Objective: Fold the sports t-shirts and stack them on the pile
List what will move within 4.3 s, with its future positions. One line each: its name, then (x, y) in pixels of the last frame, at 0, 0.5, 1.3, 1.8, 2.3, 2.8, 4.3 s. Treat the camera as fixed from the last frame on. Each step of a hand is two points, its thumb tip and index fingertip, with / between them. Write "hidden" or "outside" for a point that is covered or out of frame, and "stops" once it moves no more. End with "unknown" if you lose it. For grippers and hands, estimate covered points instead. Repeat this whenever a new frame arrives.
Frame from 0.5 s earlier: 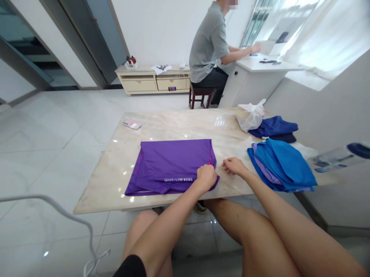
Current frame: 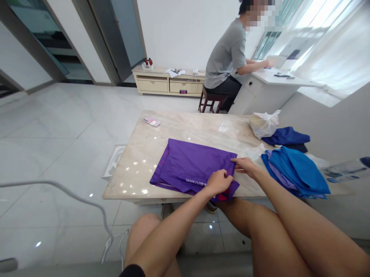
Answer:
purple sports t-shirt with pink stripes: (194, 168) (181, 165) (182, 169) (182, 169) (184, 139) (199, 168) (197, 169)
left hand: (229, 176)/(228, 180) (159, 162)/(158, 164) (163, 180)/(162, 181) (169, 166)/(165, 171) (163, 146)/(161, 149) (173, 157)/(174, 157) (190, 156)/(193, 156)
right hand: (230, 160)/(232, 161) (188, 140)/(189, 145) (202, 163)/(206, 167) (195, 165)/(201, 167) (209, 133)/(211, 138) (214, 152)/(217, 150) (203, 164)/(209, 164)

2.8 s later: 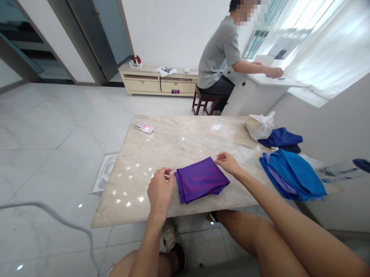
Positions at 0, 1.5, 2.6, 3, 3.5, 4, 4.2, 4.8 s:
purple sports t-shirt with pink stripes: (201, 179) (198, 179) (201, 167) (206, 163) (207, 162) (211, 161) (209, 159) (322, 147)
left hand: (173, 172)/(174, 172) (193, 173)/(196, 172) (193, 174)/(195, 172) (194, 174)/(196, 172) (193, 174)/(195, 172) (187, 166)/(192, 169) (188, 166)/(192, 169) (218, 172)/(216, 173)
right hand: (215, 160)/(217, 157) (204, 173)/(210, 172) (210, 155)/(212, 157) (214, 149)/(216, 153) (216, 147)/(217, 151) (222, 144)/(221, 150) (222, 143)/(221, 148) (367, 127)/(354, 132)

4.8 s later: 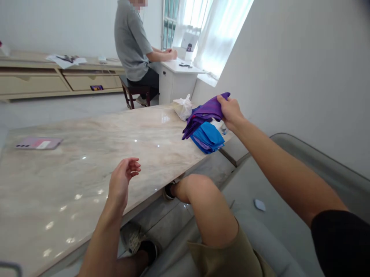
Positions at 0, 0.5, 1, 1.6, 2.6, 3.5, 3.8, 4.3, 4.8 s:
purple sports t-shirt with pink stripes: (205, 114) (219, 119) (209, 134) (205, 134) (119, 155) (149, 168) (149, 170) (150, 171) (158, 165)
left hand: (131, 159)/(136, 161) (144, 153)/(146, 156) (152, 155)/(152, 159) (139, 156)/(145, 162) (127, 173)/(115, 163) (114, 176)/(117, 177) (107, 180)/(111, 181) (104, 183)/(107, 184) (108, 180)/(111, 181)
right hand: (215, 95)/(214, 100) (227, 125)/(227, 125) (220, 139)/(220, 136) (211, 132)/(207, 131) (125, 129)/(127, 134) (162, 161)/(166, 159) (139, 166)/(133, 156) (136, 154)/(134, 156) (166, 142)/(165, 137)

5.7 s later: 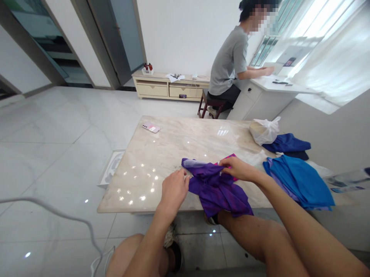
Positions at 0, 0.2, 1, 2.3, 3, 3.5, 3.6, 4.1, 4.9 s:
purple sports t-shirt with pink stripes: (215, 185) (221, 188) (219, 188) (212, 188) (247, 213) (234, 275) (235, 276) (219, 190) (200, 174)
left hand: (187, 176)/(186, 177) (188, 178)/(186, 177) (198, 174)/(191, 161) (194, 167)/(193, 166) unknown
right hand: (223, 174)/(218, 174) (222, 184)/(218, 177) (207, 174)/(209, 172) (229, 158)/(227, 158) outside/(362, 183) (359, 206)/(336, 192) (348, 208)/(328, 197) (277, 135)/(273, 148) (213, 162)/(218, 153)

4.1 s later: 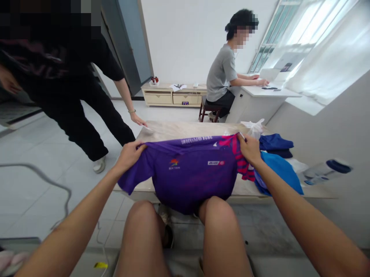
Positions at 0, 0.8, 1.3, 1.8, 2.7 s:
purple sports t-shirt with pink stripes: (191, 171) (188, 167) (190, 161) (188, 165) (184, 186)
left hand: (147, 144)/(147, 148) (176, 155)/(172, 148) (174, 141)/(172, 136) (165, 181)/(164, 180) (152, 222)/(154, 206)
right hand: (239, 132)/(239, 142) (201, 157)/(207, 151) (203, 144)/(207, 139) (215, 188)/(214, 183) (218, 243)/(228, 215)

